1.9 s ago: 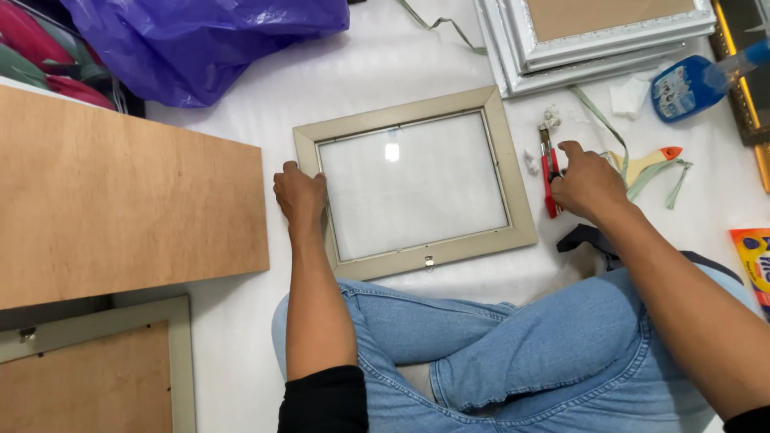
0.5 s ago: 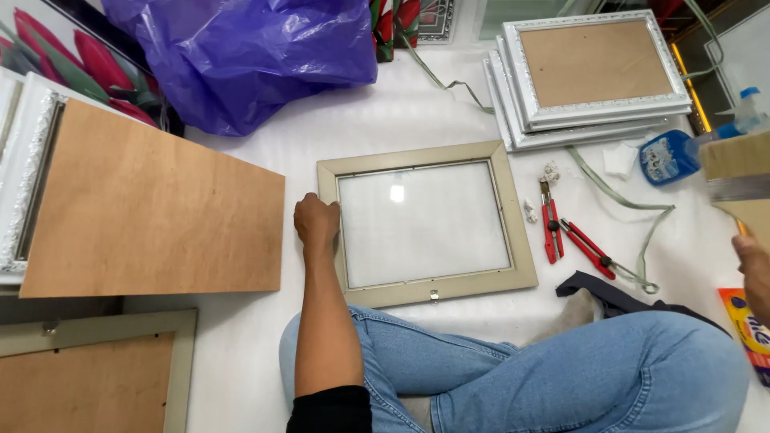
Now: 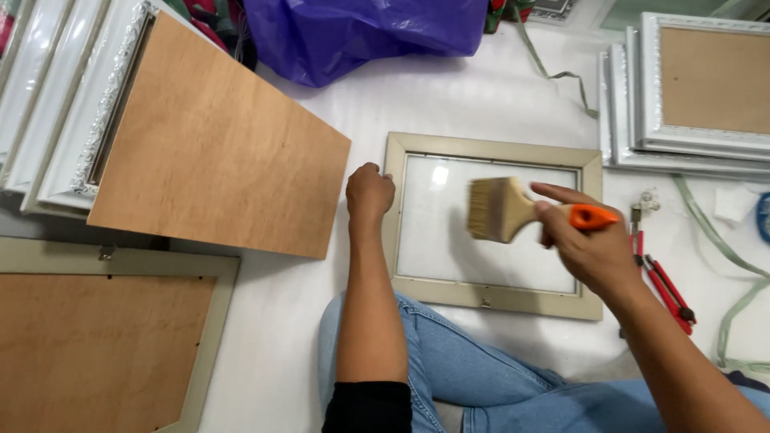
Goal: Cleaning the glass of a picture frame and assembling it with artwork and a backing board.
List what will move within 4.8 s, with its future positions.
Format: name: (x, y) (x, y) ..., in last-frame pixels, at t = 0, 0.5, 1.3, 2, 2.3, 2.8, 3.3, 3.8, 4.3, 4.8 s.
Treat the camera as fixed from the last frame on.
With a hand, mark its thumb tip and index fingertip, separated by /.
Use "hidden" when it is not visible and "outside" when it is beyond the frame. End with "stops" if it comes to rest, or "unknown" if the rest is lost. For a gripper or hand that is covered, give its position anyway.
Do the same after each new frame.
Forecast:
paintbrush with orange-tipped handle: (527, 213) (419, 178) (428, 244) (524, 264) (533, 247) (554, 263) (436, 261) (583, 258) (615, 186) (622, 262)
left hand: (385, 179)/(375, 174) (390, 179)/(380, 174) (391, 178)/(385, 175) (404, 183)/(382, 177) (405, 180)/(378, 178) (403, 177)/(378, 175) (405, 178)/(381, 181) (411, 179)/(385, 180) (410, 189)/(384, 178) (405, 191)/(387, 181)
right hand: (539, 207)/(532, 188) (427, 169)/(423, 178) (437, 247)/(434, 243) (535, 266)/(533, 259) (541, 249)/(535, 239) (566, 265)/(559, 261) (449, 275)/(435, 265) (594, 266)/(583, 259) (625, 187)/(623, 178) (631, 259)/(633, 258)

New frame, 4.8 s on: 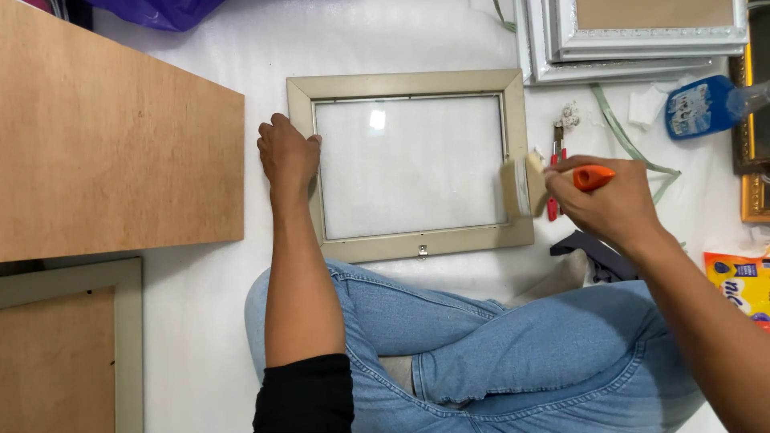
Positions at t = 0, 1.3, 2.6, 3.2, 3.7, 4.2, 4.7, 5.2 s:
paintbrush with orange-tipped handle: (543, 184) (537, 213) (493, 190) (527, 239) (523, 133) (525, 184) (385, 128) (445, 111)
left hand: (313, 140)/(290, 131) (312, 137)/(293, 130) (321, 134)/(297, 132) (322, 136)/(295, 130) (320, 138)/(289, 130) (316, 128)/(293, 128) (286, 119)/(293, 127) (290, 119)/(293, 129)
right hand: (552, 179)/(553, 176) (552, 216)/(549, 208) (504, 184)/(501, 181) (539, 236)/(537, 232) (524, 136)/(525, 126) (532, 193)/(532, 179) (392, 117)/(392, 115) (468, 103)/(468, 107)

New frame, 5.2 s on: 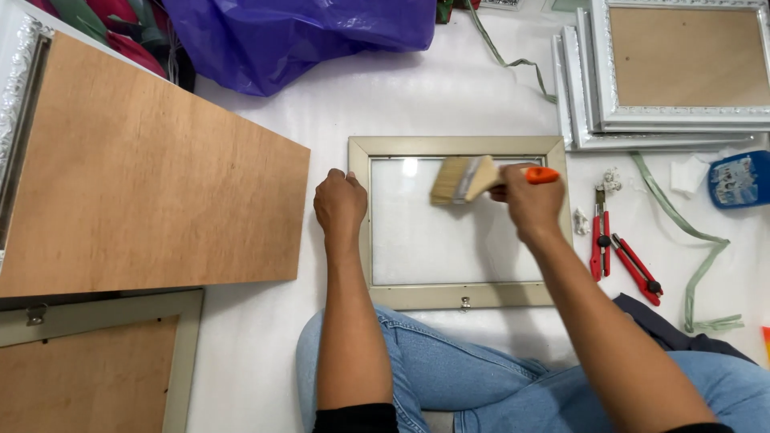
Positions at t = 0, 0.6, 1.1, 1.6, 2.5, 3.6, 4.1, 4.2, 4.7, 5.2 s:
paintbrush with orange-tipped handle: (487, 178) (582, 156) (577, 177) (565, 240) (552, 257) (417, 240) (396, 164) (397, 143) (552, 158) (576, 201)
right hand: (510, 172)/(509, 175) (606, 141)/(611, 146) (591, 167)/(593, 172) (570, 237)/(571, 236) (559, 257)/(563, 252) (426, 240)/(420, 236) (404, 155)/(404, 154) (402, 133)/(401, 131) (568, 154)/(572, 153) (590, 197)/(588, 201)

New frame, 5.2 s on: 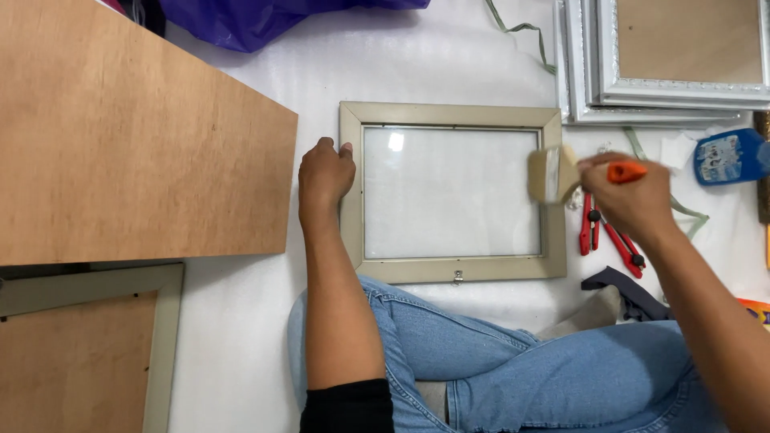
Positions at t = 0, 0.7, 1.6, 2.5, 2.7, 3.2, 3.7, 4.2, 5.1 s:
paintbrush with orange-tipped handle: (571, 174) (511, 210) (517, 224) (407, 251) (418, 212) (402, 201) (396, 154) (395, 139) (574, 149)
left hand: (343, 147)/(332, 152) (342, 149)/(328, 150) (343, 149)/(332, 153) (338, 146)/(330, 150) (335, 144)/(329, 147) (336, 141)/(329, 143) (322, 122)/(308, 124) (324, 126)/(316, 125) (337, 133)/(329, 132)
right hand: (586, 170)/(583, 175) (523, 205)/(518, 198) (521, 223)/(521, 218) (419, 247)/(416, 242) (428, 209)/(424, 206) (419, 191)/(410, 190) (409, 144)/(402, 144) (408, 127)/(401, 127) (592, 145)/(587, 147)

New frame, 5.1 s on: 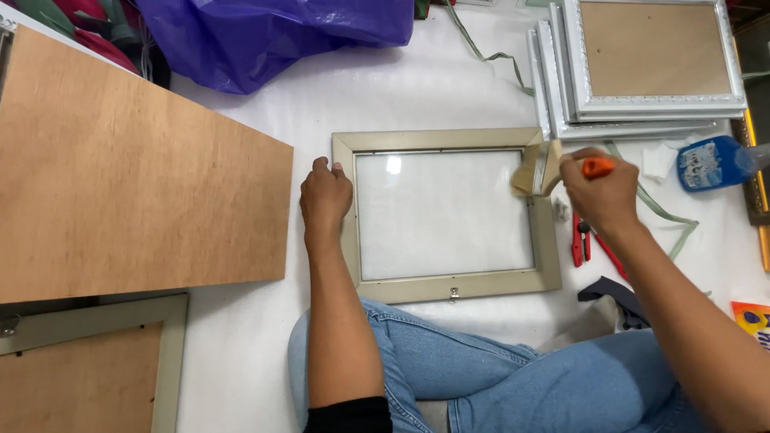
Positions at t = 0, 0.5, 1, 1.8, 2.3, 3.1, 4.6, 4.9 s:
paintbrush with orange-tipped handle: (555, 168) (487, 230) (404, 239) (470, 172) (584, 250) (650, 256) (627, 257) (627, 257)
white tissue: (658, 161) (658, 161) (658, 161) (658, 161) (658, 161) (658, 161) (689, 133) (621, 162)
left hand: (333, 167)/(326, 167) (334, 171)/(325, 168) (334, 166)/(325, 165) (339, 166)/(329, 161) (376, 193)/(334, 164) (360, 198)/(345, 211) (355, 177)/(325, 154) (395, 175)/(377, 155)
right hand: (570, 164)/(567, 166) (486, 242)/(484, 236) (410, 256)/(409, 256) (477, 165)/(475, 163) (581, 236)/(577, 229) (577, 229)/(592, 211) (716, 148)/(718, 141) (641, 155)/(647, 142)

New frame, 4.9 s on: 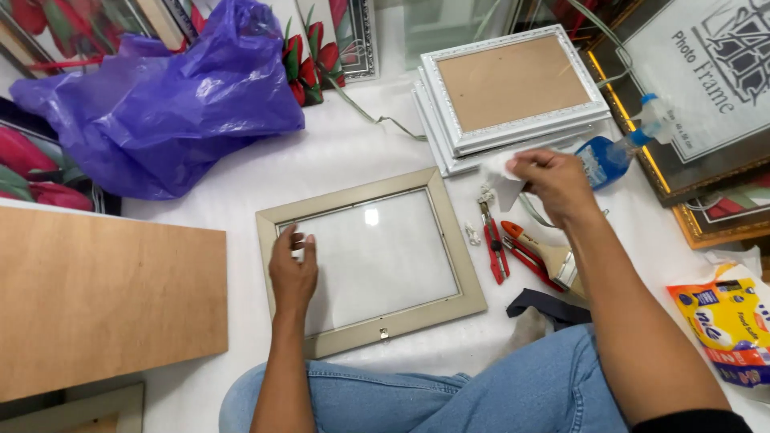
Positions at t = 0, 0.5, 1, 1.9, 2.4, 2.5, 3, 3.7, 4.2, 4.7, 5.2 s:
white tissue: (502, 177) (401, 249) (393, 265) (386, 255) (385, 208) (401, 195) (400, 198) (416, 231) (361, 271) (286, 323) (359, 277)
left hand: (312, 240)/(296, 226) (367, 245)/(370, 255) (368, 246)/(368, 248) (349, 239)/(322, 232) (285, 263)/(259, 261) (282, 261)/(261, 258) (275, 269)/(266, 256) (277, 250)/(268, 256) (277, 248)/(269, 256) (275, 248)/(260, 252) (274, 247)/(260, 250)
right hand: (511, 168)/(515, 155) (415, 244)/(410, 236) (402, 263)/(396, 258) (423, 265)/(423, 244) (388, 251)/(391, 221) (375, 232)/(399, 206) (388, 234)/(406, 211) (400, 269)/(418, 240) (357, 316)/(371, 283) (278, 344)/(303, 320) (325, 312)/(361, 289)

